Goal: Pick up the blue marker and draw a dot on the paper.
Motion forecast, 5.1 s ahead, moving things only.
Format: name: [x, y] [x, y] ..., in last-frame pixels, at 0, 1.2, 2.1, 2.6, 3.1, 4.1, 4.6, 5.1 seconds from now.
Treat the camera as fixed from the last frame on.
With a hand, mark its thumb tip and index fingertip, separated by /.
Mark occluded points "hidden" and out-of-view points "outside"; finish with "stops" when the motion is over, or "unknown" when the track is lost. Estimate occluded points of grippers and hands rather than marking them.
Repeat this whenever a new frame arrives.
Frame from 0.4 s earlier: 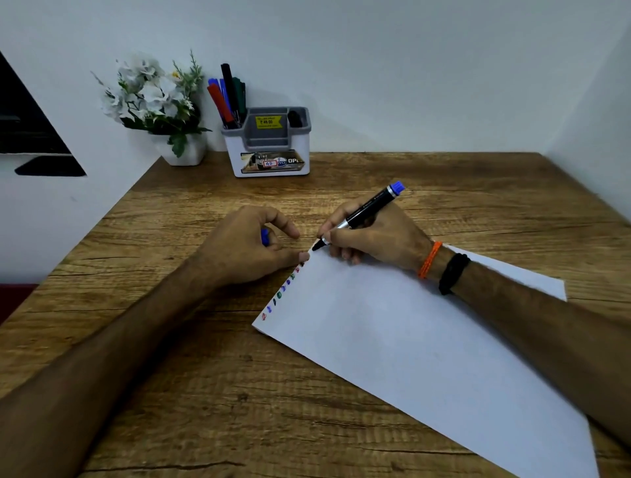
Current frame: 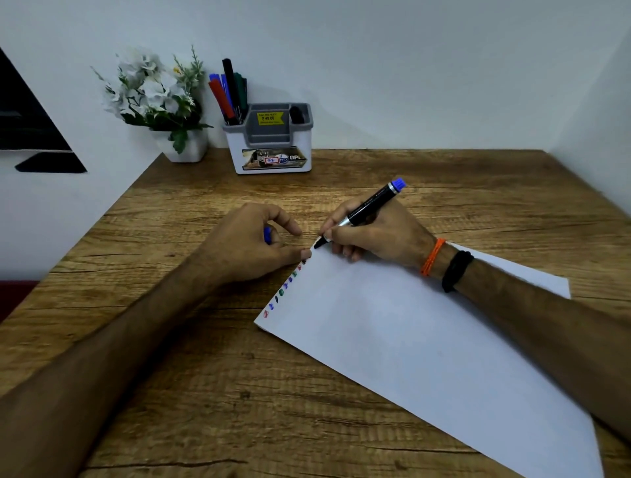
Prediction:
black and silver marker with blue end: [360, 213] [361, 211] [365, 202] [362, 198] [348, 207] [338, 214] [332, 216] [288, 141]
blue marker cap: [268, 234] [268, 235] [265, 224] [274, 211] [292, 213] [283, 214] [282, 218] [242, 116]
left hand: [313, 251]/[299, 234] [313, 251]/[299, 235] [307, 239]/[299, 223] [281, 213]/[287, 206] [299, 217]/[306, 208] [295, 212]/[294, 206] [295, 218]/[295, 211] [260, 124]/[247, 112]
right hand: [328, 232]/[325, 232] [330, 231]/[326, 231] [331, 213]/[331, 205] [353, 194]/[331, 194] [340, 205]/[326, 201] [335, 205]/[342, 220] [333, 211]/[341, 224] [308, 156]/[316, 159]

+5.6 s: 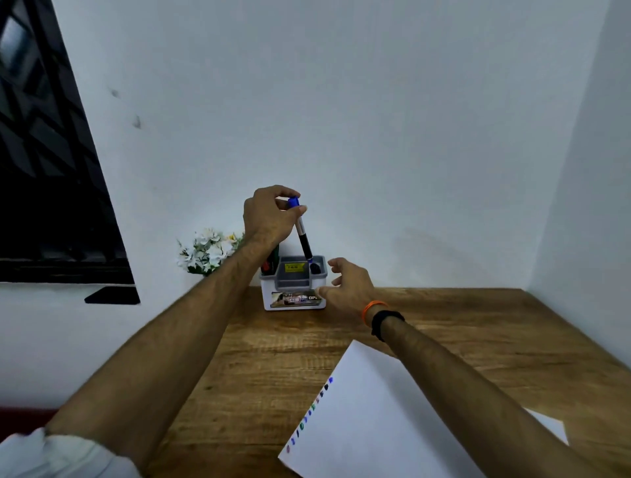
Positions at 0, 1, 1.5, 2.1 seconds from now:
black and silver marker with blue end: [303, 236] [317, 262] [319, 270] [319, 270]
blue marker cap: [294, 204] [315, 244] [318, 263] [318, 263]
white sheet of paper: [399, 434] [399, 434] [399, 434] [409, 412]
left hand: [306, 205]/[298, 194] [312, 246]/[314, 242] [318, 288]/[314, 277] [362, 405]/[350, 380]
right hand: [317, 287]/[330, 261] [320, 286]/[327, 266] [337, 301]/[336, 277] [386, 378]/[393, 368]

